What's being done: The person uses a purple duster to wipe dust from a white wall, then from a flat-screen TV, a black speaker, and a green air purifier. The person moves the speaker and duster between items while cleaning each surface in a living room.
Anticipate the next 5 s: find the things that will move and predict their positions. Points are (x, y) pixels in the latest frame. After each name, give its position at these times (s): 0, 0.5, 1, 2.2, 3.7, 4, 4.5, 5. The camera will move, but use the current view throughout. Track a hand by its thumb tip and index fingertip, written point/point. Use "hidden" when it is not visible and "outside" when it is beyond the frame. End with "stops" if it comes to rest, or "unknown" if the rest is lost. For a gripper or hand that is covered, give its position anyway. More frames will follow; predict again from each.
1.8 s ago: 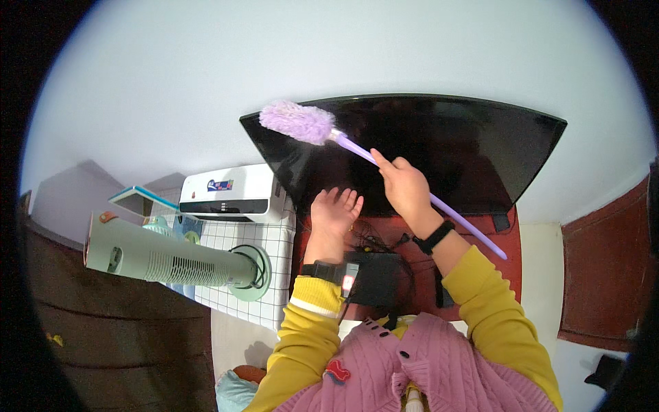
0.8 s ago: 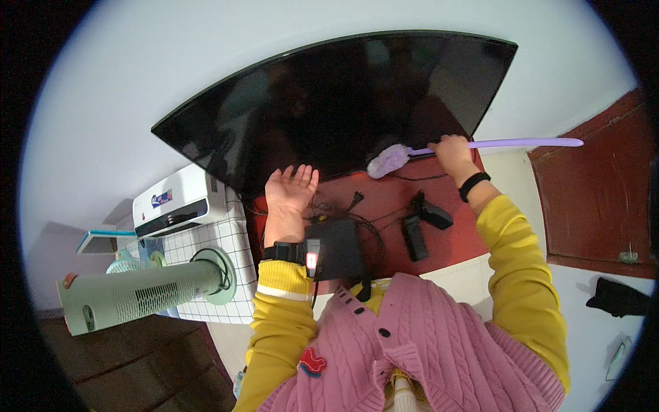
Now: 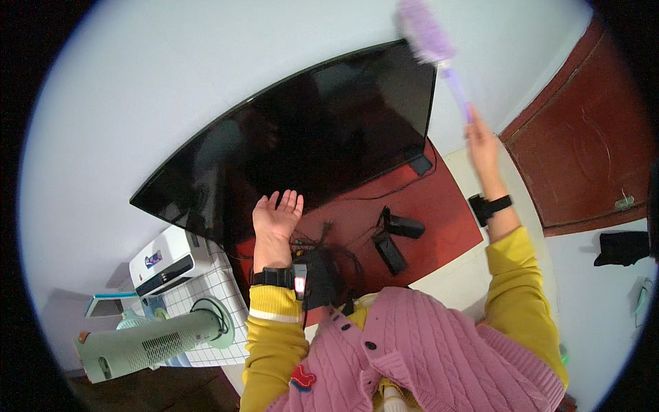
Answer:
purple fluffy duster: (453, 82) (424, 108) (431, 126) (383, 109) (314, 115) (471, 113) (344, 159) (275, 171)
left hand: (263, 197)/(277, 191) (255, 197)/(270, 190) (270, 189)/(284, 183) (287, 184)/(302, 179) (221, 213)/(232, 200) (249, 183)/(263, 174) (254, 191)/(269, 182) (235, 218)/(249, 209)
right hand: (468, 126)/(469, 106) (436, 146)/(437, 128) (440, 159)/(444, 142) (399, 150)/(401, 125) (353, 150)/(340, 126) (469, 146)/(477, 130) (384, 163)/(365, 154) (318, 169)/(297, 161)

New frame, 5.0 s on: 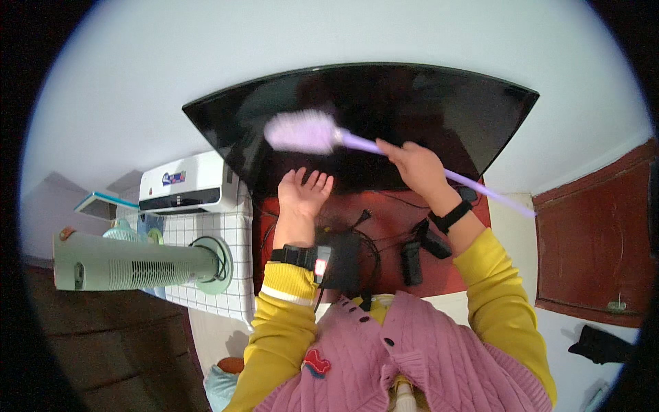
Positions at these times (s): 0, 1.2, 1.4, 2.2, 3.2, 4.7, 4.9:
purple fluffy duster: (355, 142) (470, 187) (502, 159) (433, 234) (385, 266) (399, 267) (404, 243)
left hand: (290, 170)/(304, 167) (324, 164)/(336, 161) (336, 162)/(347, 161) (320, 176)/(326, 172) (279, 240)/(285, 234) (325, 268)/(327, 227) (323, 271)/(326, 226)
right hand: (397, 159)/(382, 142) (492, 197)/(486, 185) (508, 188)/(509, 173) (449, 255)/(448, 242) (403, 303)/(395, 287) (422, 287)/(419, 279) (426, 266)/(424, 253)

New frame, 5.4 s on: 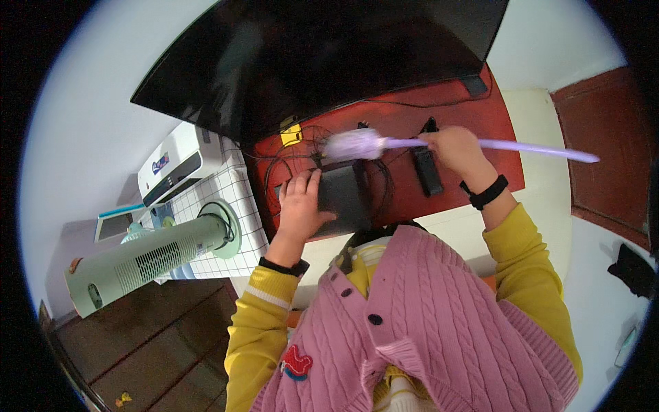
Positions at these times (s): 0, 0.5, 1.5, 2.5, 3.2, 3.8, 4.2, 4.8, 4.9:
purple fluffy duster: (396, 143) (373, 128) (350, 156) (361, 152) (377, 120) (409, 179) (417, 212) (402, 201) (410, 169)
left hand: (330, 216)/(317, 170) (337, 236)/(328, 202) (338, 232)/(333, 201) (342, 238)/(335, 207) (338, 217)/(328, 185) (327, 183)/(316, 153) (346, 174)/(342, 146) (299, 158)/(295, 146) (291, 162)/(286, 151)
right hand: (428, 146)/(422, 136) (401, 129)/(395, 124) (384, 148)/(377, 142) (378, 145)/(378, 140) (402, 141)/(398, 131) (436, 212)/(427, 202) (437, 230)/(436, 220) (442, 220)/(437, 203) (445, 202)/(441, 183)

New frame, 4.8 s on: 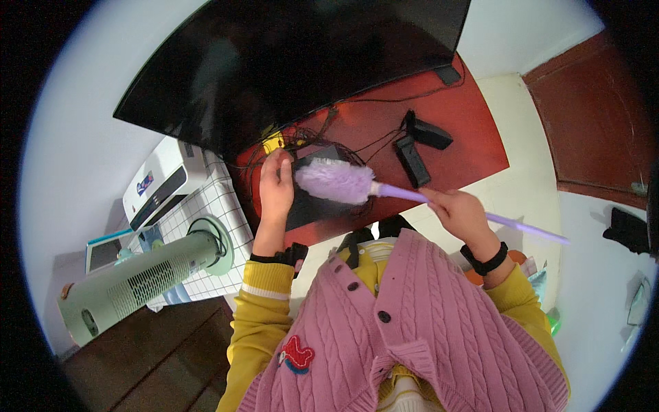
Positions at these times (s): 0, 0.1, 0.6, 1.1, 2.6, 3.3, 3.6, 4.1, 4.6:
purple fluffy duster: (391, 192) (396, 157) (368, 242) (347, 240) (442, 228) (405, 258) (400, 244) (385, 244) (408, 247)
left hand: (285, 161)/(279, 149) (277, 166)/(271, 156) (253, 187)/(250, 179) (270, 205)/(271, 193) (302, 214)/(303, 200) (323, 223)/(321, 197) (324, 227)/(324, 198) stops
right hand: (433, 204)/(426, 189) (435, 185)/(428, 167) (410, 242)/(398, 229) (384, 268)/(378, 253) (457, 263)/(460, 252) (425, 275)/(428, 270) (414, 262)/(420, 258) (397, 264)/(401, 261) (422, 272)/(424, 265)

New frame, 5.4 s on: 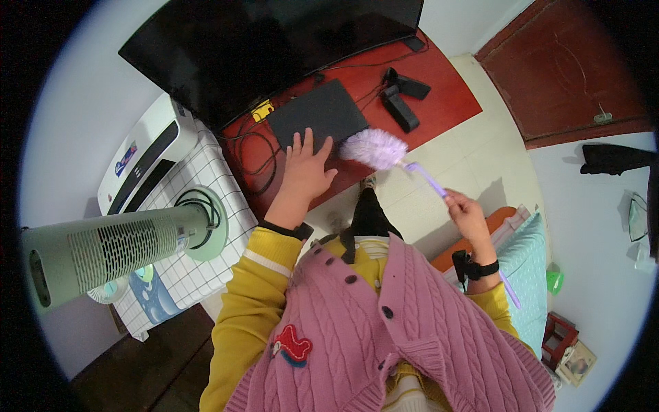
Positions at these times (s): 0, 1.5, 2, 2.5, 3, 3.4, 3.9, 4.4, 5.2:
purple fluffy duster: (420, 171) (293, 127) (266, 156) (263, 141) (260, 128) (261, 140) (329, 101) (387, 102) (409, 127)
left hand: (331, 171)/(328, 137) (268, 155)/(261, 145) (267, 175)/(259, 165) (268, 183)/(263, 177) (274, 175)/(272, 169) (280, 167)/(278, 159) (287, 156)/(285, 149) (291, 143)/(297, 142) (325, 118)/(307, 101)
right hand: (446, 200)/(444, 194) (323, 110)/(306, 107) (259, 136)/(265, 133) (266, 131)/(269, 126) (261, 112)/(264, 109) (253, 110)/(259, 110) (388, 89)/(363, 80) (433, 127)/(415, 109) (450, 132)/(435, 119)

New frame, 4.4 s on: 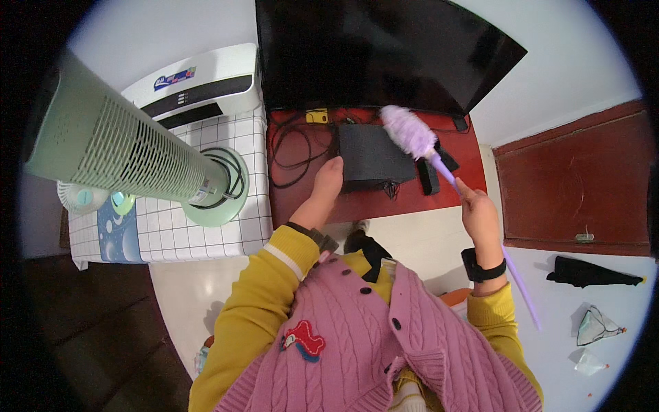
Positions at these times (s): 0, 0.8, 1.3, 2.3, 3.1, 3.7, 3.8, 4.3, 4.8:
purple fluffy duster: (441, 167) (442, 192) (464, 182) (477, 206) (486, 183) (460, 178) (452, 171) (432, 165) (438, 142)
small black speaker: (427, 177) (427, 177) (427, 177) (413, 174) (407, 146) (381, 124) (379, 122) (383, 122) (385, 126)
left hand: (338, 158)/(339, 159) (382, 153)/(374, 131) (398, 155)/(388, 134) (429, 192)/(402, 190) (405, 143)/(398, 149) (387, 110)/(371, 114) (384, 106)/(368, 111) (381, 110)/(369, 106) (384, 114)/(377, 109)
right hand: (465, 201)/(459, 182) (469, 210)/(462, 195) (480, 206)/(478, 192) (486, 237)/(488, 223) (493, 216)/(497, 201) (472, 209)/(472, 194) (463, 201)/(463, 186) (444, 185)/(439, 173) (449, 169)/(448, 157)

